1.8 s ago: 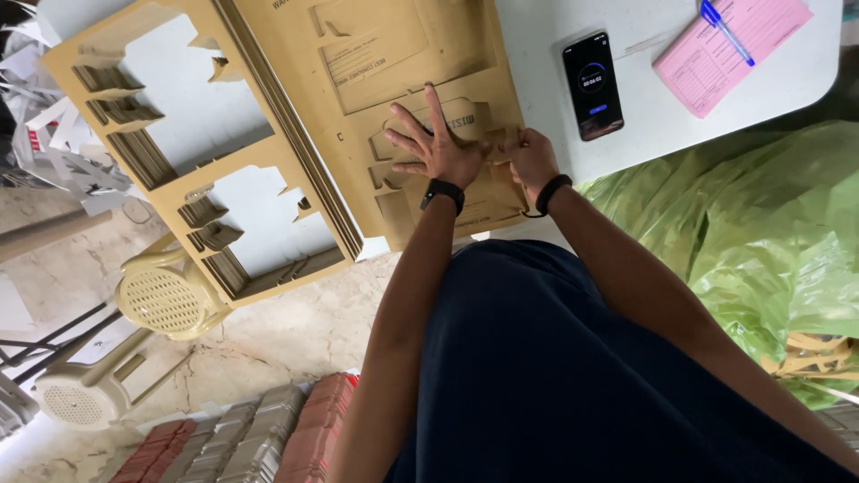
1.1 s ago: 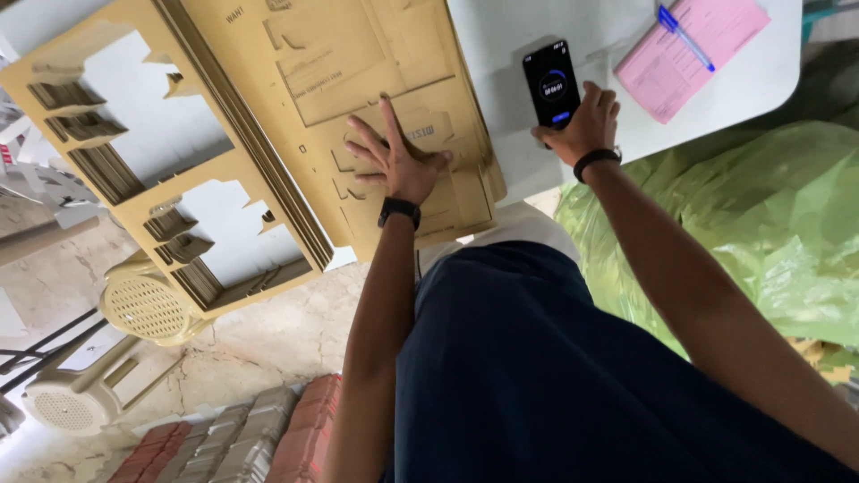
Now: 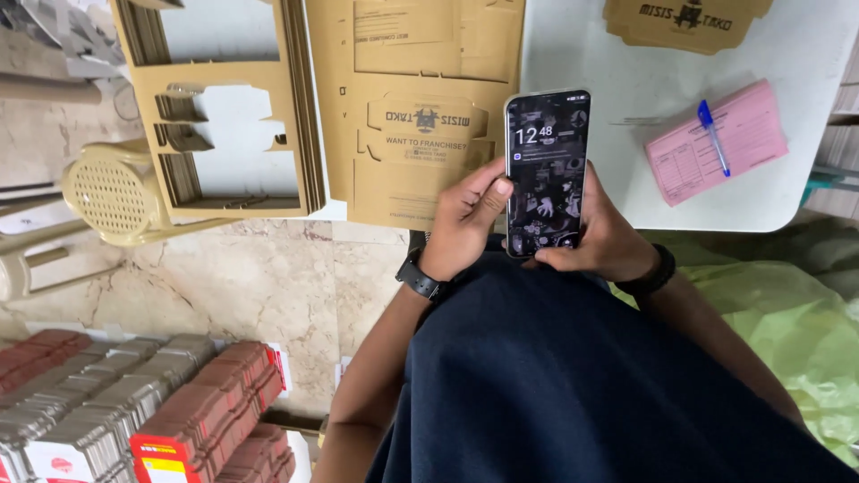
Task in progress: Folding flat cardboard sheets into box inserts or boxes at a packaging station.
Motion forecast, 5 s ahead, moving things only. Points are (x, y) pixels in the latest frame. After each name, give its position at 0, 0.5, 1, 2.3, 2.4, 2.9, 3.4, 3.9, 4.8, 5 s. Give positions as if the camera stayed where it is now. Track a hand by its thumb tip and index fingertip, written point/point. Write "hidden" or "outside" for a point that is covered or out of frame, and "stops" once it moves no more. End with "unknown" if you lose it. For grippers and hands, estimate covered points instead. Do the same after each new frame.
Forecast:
black smartphone: (546, 174) (546, 172) (542, 174) (555, 163) (561, 163) (548, 157) stops
left hand: (508, 176)/(520, 145) (507, 182)/(520, 150) (499, 187)/(513, 152) (505, 165)/(517, 120) (512, 172)/(522, 122) (504, 196)/(498, 116) (518, 218)/(496, 115) stops
right hand: (534, 267)/(546, 163) (541, 260)/(544, 167) (536, 248)/(539, 176) (569, 179)/(534, 174) (570, 168)/(532, 178) (559, 229)/(536, 167) (556, 235)/(547, 151) (554, 232)/(546, 156) (552, 221)/(540, 157) (549, 225)/(546, 158)

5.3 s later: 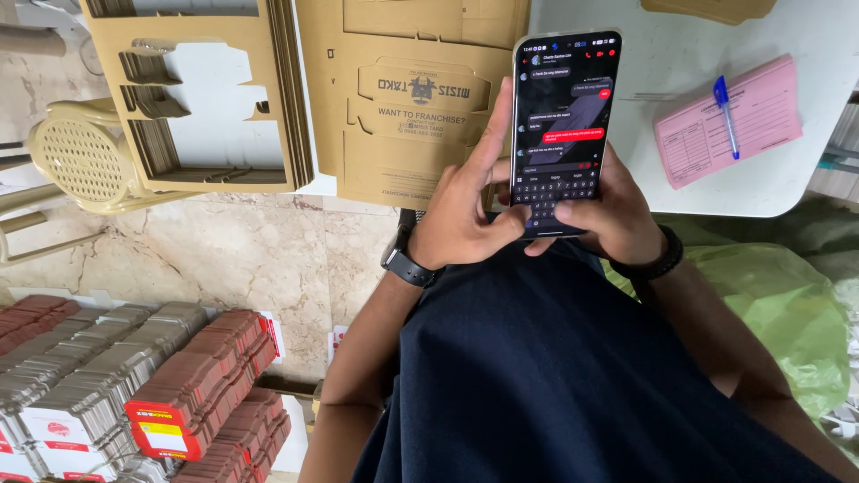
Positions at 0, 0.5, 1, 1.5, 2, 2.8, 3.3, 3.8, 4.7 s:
right hand: (551, 207)/(552, 136) (573, 218)/(552, 130) (554, 204)/(557, 144) (562, 222)/(548, 139) (575, 206)/(551, 134) (544, 232)/(552, 142) (549, 230)/(549, 146) (539, 230)/(550, 144) (570, 210)/(552, 141)

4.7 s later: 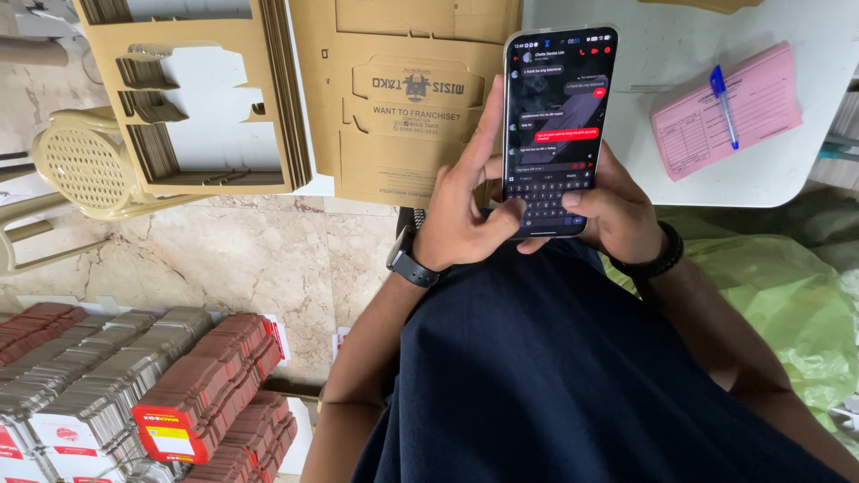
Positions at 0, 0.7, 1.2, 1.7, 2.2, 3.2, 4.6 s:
right hand: (564, 201)/(545, 133) (558, 219)/(542, 140) (557, 201)/(544, 133) (578, 167)/(543, 131) (565, 213)/(547, 126) (542, 211)/(550, 144) (571, 195)/(544, 134)

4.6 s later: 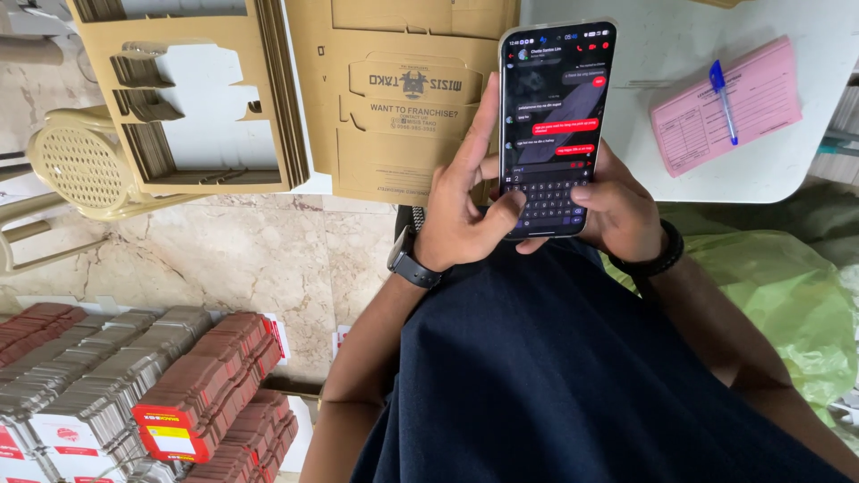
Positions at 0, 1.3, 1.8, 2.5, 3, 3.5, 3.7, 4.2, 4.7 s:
right hand: (571, 192)/(543, 131) (539, 229)/(541, 138) (551, 219)/(541, 137) (550, 217)/(540, 136) (564, 216)/(541, 131) (544, 218)/(543, 135) (552, 218)/(541, 135) (547, 220)/(530, 138) (546, 230)/(534, 150)

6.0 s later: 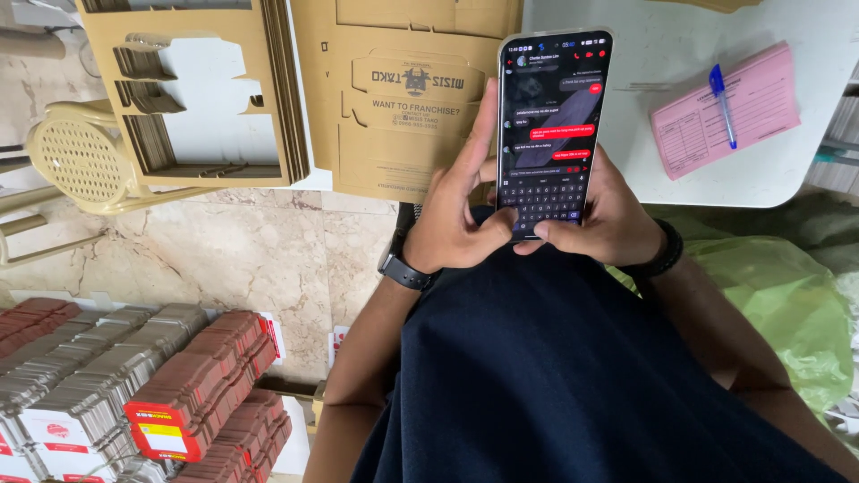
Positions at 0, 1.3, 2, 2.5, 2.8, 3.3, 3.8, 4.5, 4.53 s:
black smartphone: (550, 136) (539, 143) (314, 304) (207, 481) outside outside outside outside outside
left hand: (517, 210)/(483, 86) (507, 219)/(462, 99) (333, 369)/(235, 309) outside outside outside outside outside outside
right hand: (533, 229)/(540, 142) (542, 232)/(526, 146) (362, 365)/(329, 294) outside/(238, 438) outside outside outside outside outside

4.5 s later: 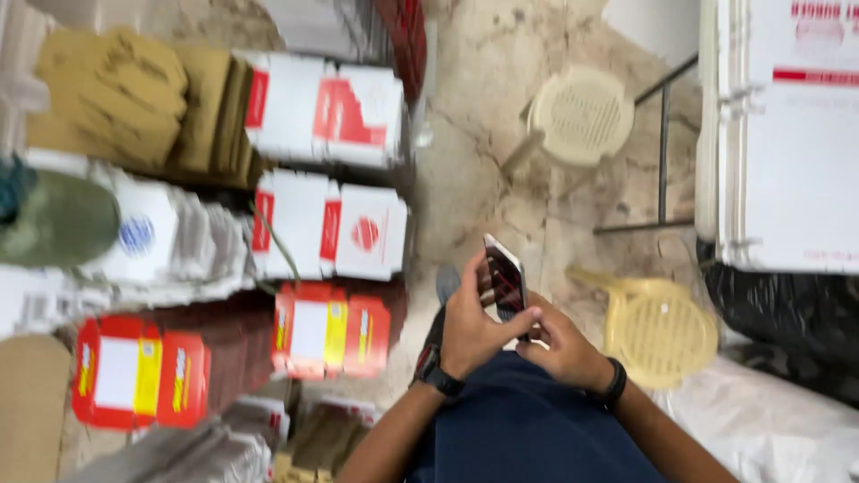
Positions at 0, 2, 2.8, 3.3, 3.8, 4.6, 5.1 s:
black smartphone: (507, 283) hidden outside outside outside outside hidden
left hand: (541, 312)/(489, 250) outside outside outside unknown

